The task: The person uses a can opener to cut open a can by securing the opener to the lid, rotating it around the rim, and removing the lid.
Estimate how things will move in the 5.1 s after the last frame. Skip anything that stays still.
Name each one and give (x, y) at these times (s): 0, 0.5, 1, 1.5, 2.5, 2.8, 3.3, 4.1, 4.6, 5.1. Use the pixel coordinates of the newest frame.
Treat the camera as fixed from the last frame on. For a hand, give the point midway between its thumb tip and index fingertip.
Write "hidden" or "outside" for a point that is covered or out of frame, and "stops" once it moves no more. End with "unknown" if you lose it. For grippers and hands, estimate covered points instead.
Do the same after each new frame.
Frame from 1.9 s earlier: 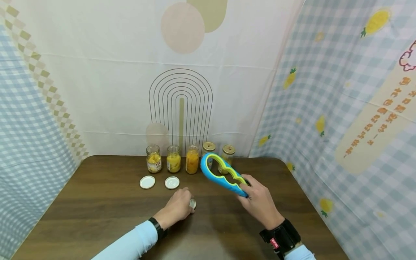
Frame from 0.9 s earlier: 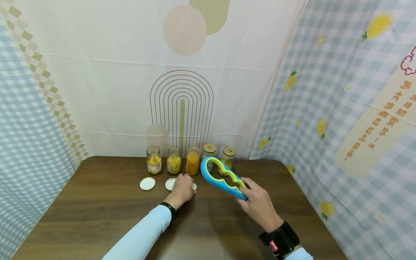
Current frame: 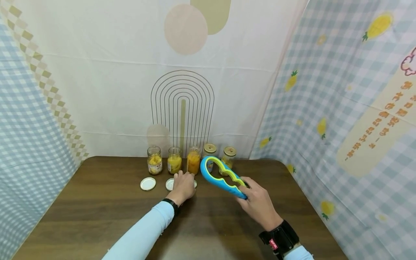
left hand: (197, 183) (200, 192) (203, 209) (201, 210) (209, 178) (210, 170) (211, 163) (210, 157) (213, 159) (213, 160)

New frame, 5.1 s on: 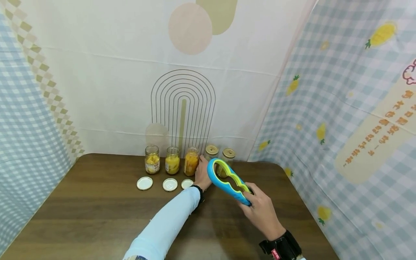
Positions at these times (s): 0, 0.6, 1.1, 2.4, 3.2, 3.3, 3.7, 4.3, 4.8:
blue and green jar opener: (229, 181) (231, 178) (231, 177) (218, 179) (208, 184) (208, 184) (208, 185) (208, 193) (216, 184)
glass jar with blue label: (211, 158) (213, 163) (209, 185) (206, 194) (205, 199) (205, 199) (205, 201) (204, 210) (207, 204)
small gold lid with white inside: (212, 149) (215, 153) (209, 174) (210, 183) (212, 186) (212, 186) (212, 187) (212, 194) (220, 187)
left hand: (211, 161) (213, 166) (212, 188) (210, 196) (211, 201) stops
right hand: (241, 200) (242, 197) (244, 196) (237, 197) (229, 200) (229, 201) (229, 201) (231, 203) (235, 201)

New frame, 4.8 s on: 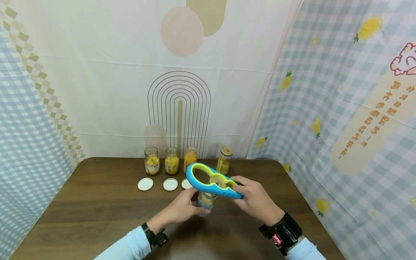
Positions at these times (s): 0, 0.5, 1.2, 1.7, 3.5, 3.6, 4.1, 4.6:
blue and green jar opener: (214, 181) (229, 176) (227, 180) (224, 183) (221, 180) (221, 180) (221, 182) (218, 183)
glass jar with blue label: (206, 201) (207, 184) (210, 170) (208, 161) stops
small gold lid with white inside: (218, 183) (233, 177) (231, 181) (227, 184) (224, 181) (225, 181) (224, 183) (221, 184)
left hand: (211, 199) (212, 183) (210, 171) (211, 166) (217, 185) (216, 191) (209, 213) (208, 198)
right hand: (234, 197) (244, 192) (243, 195) (238, 198) (236, 195) (237, 195) (236, 197) (236, 199)

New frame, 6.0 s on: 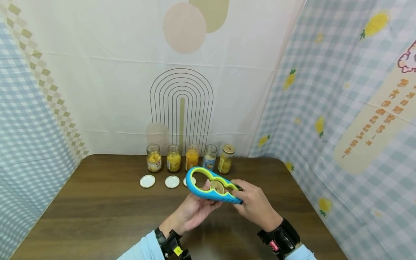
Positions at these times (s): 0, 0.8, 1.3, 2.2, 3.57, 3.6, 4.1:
blue and green jar opener: (214, 186) (231, 174) (242, 174) (240, 174) stops
small gold lid with white inside: (218, 187) (200, 185) (190, 196) (203, 206) (209, 193) (210, 192) (209, 184)
left hand: (217, 180) (203, 182) (199, 194) (208, 209) (213, 196) (213, 195) (213, 185)
right hand: (232, 199) (246, 190) (256, 191) (250, 190) stops

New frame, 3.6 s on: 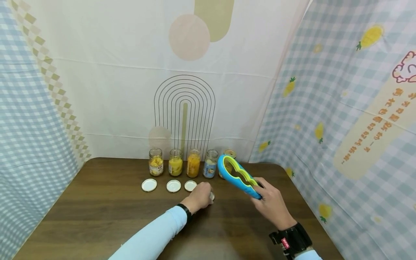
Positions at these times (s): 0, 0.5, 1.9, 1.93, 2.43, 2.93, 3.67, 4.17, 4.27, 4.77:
small gold lid with white inside: (211, 196) (210, 188) stops
left hand: (213, 199) (214, 190) (210, 206) (210, 207) (205, 211) (218, 191) (234, 175) (229, 166) (229, 165) (233, 164)

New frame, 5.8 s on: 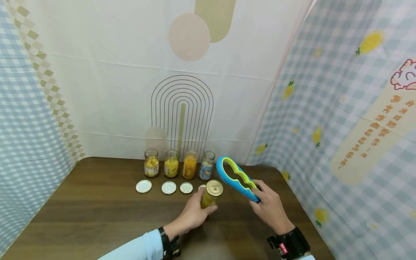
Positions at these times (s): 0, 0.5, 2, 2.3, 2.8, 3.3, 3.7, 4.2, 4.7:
blue and green jar opener: (239, 179) (237, 180) (210, 186) (210, 185) (210, 189) (210, 194) (211, 195) (224, 183) (233, 185)
glass jar of yellow fruit: (210, 197) (203, 204) (206, 200) (207, 201) (207, 206) (206, 213) (207, 213) (203, 205) (200, 203)
small gold lid with printed top: (214, 188) (207, 194) (214, 187) (215, 187) (215, 189) (215, 194) (216, 195) (229, 185) (237, 186)
left hand: (215, 197) (210, 204) (212, 196) (213, 197) (212, 199) (210, 205) (211, 206) (208, 206) (204, 202)
right hand: (248, 197) (247, 197) (230, 201) (228, 200) (232, 202) (232, 205) (233, 207) (242, 200) (249, 204)

